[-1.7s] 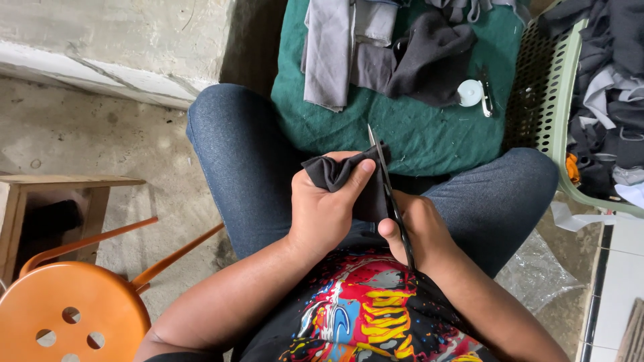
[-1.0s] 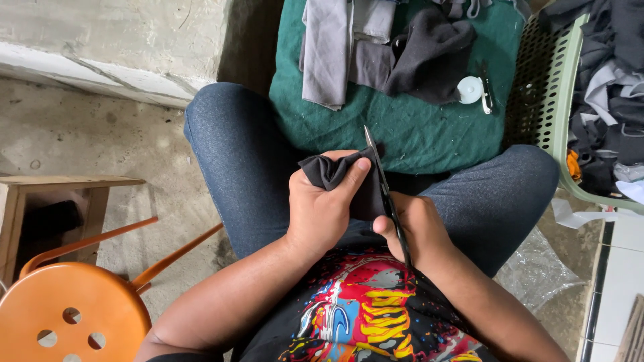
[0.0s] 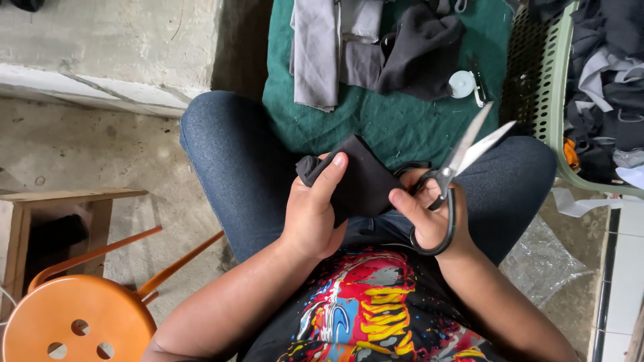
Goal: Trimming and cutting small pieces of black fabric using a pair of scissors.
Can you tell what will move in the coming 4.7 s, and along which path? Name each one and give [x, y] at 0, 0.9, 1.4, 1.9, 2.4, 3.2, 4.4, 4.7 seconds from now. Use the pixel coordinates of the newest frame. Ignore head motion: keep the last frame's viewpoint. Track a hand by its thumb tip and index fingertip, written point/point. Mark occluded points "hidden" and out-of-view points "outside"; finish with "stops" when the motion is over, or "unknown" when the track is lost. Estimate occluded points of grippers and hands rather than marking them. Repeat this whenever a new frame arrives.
small black fabric piece: [357, 178] [358, 182] [373, 206] [381, 206] [391, 194] stops
black-handled scissors: [445, 176] [406, 205] [464, 169] [457, 180] [490, 169] [432, 193] [488, 163] [483, 163]
left hand: [347, 161]/[356, 155] [367, 178]/[360, 168] [380, 210]/[379, 197] [404, 217]/[402, 201] [376, 182]/[381, 185] [379, 214]/[376, 199] [373, 174]/[377, 178] [386, 191]/[384, 172]
right hand: [394, 188]/[402, 182] [381, 256]/[401, 223] [475, 191]/[413, 187] [407, 210]/[407, 187] [438, 189]/[439, 176] [378, 210]/[389, 169] [419, 176]/[435, 144] [416, 172]/[432, 145]

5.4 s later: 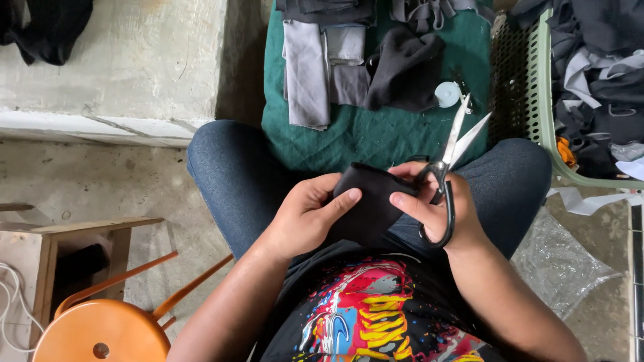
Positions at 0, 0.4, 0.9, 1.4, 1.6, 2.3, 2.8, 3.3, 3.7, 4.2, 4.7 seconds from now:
small black fabric piece: [370, 203] [367, 207] [368, 174] [367, 187] [364, 187] [362, 193] [360, 192] [360, 175] [360, 190] [368, 198] [364, 195]
black-handled scissors: [441, 171] [440, 180] [460, 168] [454, 162] [451, 165] [455, 166] [447, 161] [450, 161] [431, 181] [430, 177] [425, 178]
left hand: [361, 193]/[364, 203] [355, 196]/[357, 206] [348, 181]/[359, 164] [366, 200]/[365, 179] [362, 191]/[362, 179] [349, 197]/[350, 183] [348, 200]/[350, 175] [350, 187]/[357, 168] [339, 189]/[338, 169] [362, 186]/[361, 184] [341, 188]/[351, 176]
right hand: [386, 196]/[394, 170] [384, 199]/[396, 179] [397, 168]/[406, 165] [395, 178]/[404, 170] [393, 182]/[403, 174] [395, 185]/[404, 176] [392, 185]/[399, 175] [398, 176]/[409, 177] [386, 193]/[397, 188] [379, 194]/[387, 189] [378, 195]/[386, 184]

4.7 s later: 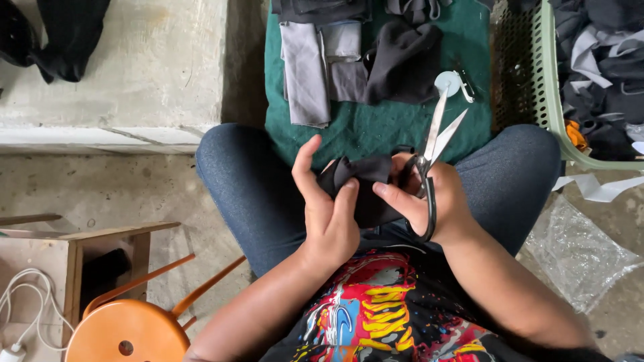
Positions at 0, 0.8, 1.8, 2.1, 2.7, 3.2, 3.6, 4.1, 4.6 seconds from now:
small black fabric piece: [362, 187] [369, 185] [351, 177] [362, 183] [348, 174] [342, 171] [344, 172] [327, 162] [330, 162]
black-handled scissors: [424, 167] [432, 156] [434, 154] [437, 132] [441, 165] [440, 165] [443, 160] [407, 205] [399, 211]
left hand: [338, 180]/[347, 168] [380, 204]/[376, 167] [372, 192]/[335, 146] [383, 203]/[354, 154] [372, 195]/[326, 142] [368, 191]/[316, 134] [367, 194]/[316, 137] [355, 186]/[296, 130] [355, 183]/[309, 132]
right hand: [377, 186]/[385, 175] [379, 181]/[387, 165] [379, 177]/[386, 158] [376, 160]/[385, 136] [380, 198]/[394, 168] [383, 193]/[394, 166] [387, 192]/[394, 164] [398, 255]/[388, 200] [396, 258]/[377, 211]

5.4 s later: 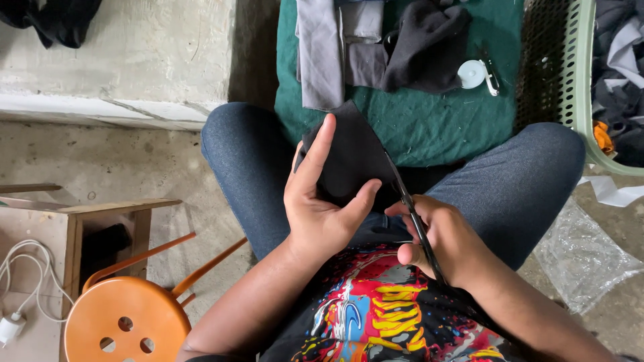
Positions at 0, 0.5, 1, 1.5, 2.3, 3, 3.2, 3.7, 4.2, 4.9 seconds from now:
right hand: [406, 252]/[386, 216] [402, 252]/[392, 224] [401, 248]/[411, 236] [401, 243]/[412, 239] [395, 242]/[409, 237] [401, 247]/[405, 229] [403, 246]/[406, 229] [404, 238]/[412, 234] [401, 235]/[410, 232] [390, 227]/[407, 229]

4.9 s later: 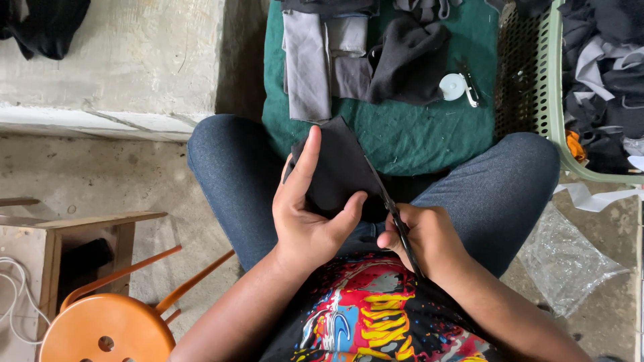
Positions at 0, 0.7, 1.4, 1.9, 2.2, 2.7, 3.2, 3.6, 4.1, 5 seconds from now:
left hand: [360, 192]/[314, 132] [366, 197]/[323, 138] [368, 196]/[333, 140] [363, 195]/[326, 136] [362, 195]/[328, 139] [363, 195]/[329, 137] [353, 193]/[313, 143] [364, 194]/[333, 145] [367, 194]/[342, 143] [363, 187]/[338, 134]
right hand: [378, 236]/[395, 238] [398, 250]/[381, 234] [392, 246]/[380, 234] [393, 249]/[380, 238] [387, 248]/[380, 238] [378, 247]/[385, 243] [382, 264]/[382, 231] [391, 261]/[381, 233] [385, 249]/[386, 238] [380, 233]/[395, 236]

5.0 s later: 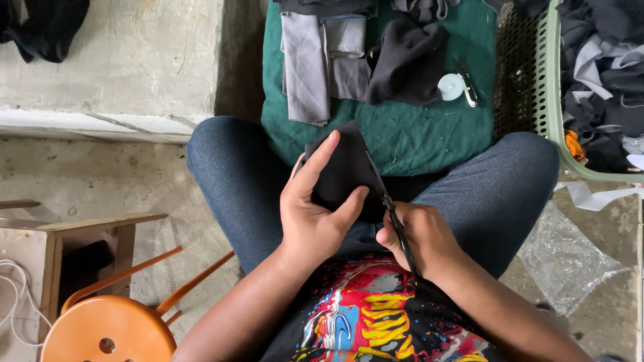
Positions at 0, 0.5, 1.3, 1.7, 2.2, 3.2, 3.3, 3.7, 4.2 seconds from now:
left hand: [362, 188]/[336, 136] [359, 179]/[332, 141] [363, 184]/[338, 147] [361, 184]/[334, 145] [360, 186]/[330, 146] [360, 188]/[329, 150] [360, 188]/[329, 149] [360, 189]/[329, 151] [369, 196]/[345, 157]
right hand: [379, 234]/[394, 237] [375, 242]/[390, 236] [367, 249]/[391, 225] [367, 246]/[387, 219] [368, 245]/[384, 219] [367, 244]/[384, 220] [367, 242]/[387, 220] [385, 247]/[393, 229] [375, 249]/[385, 220]

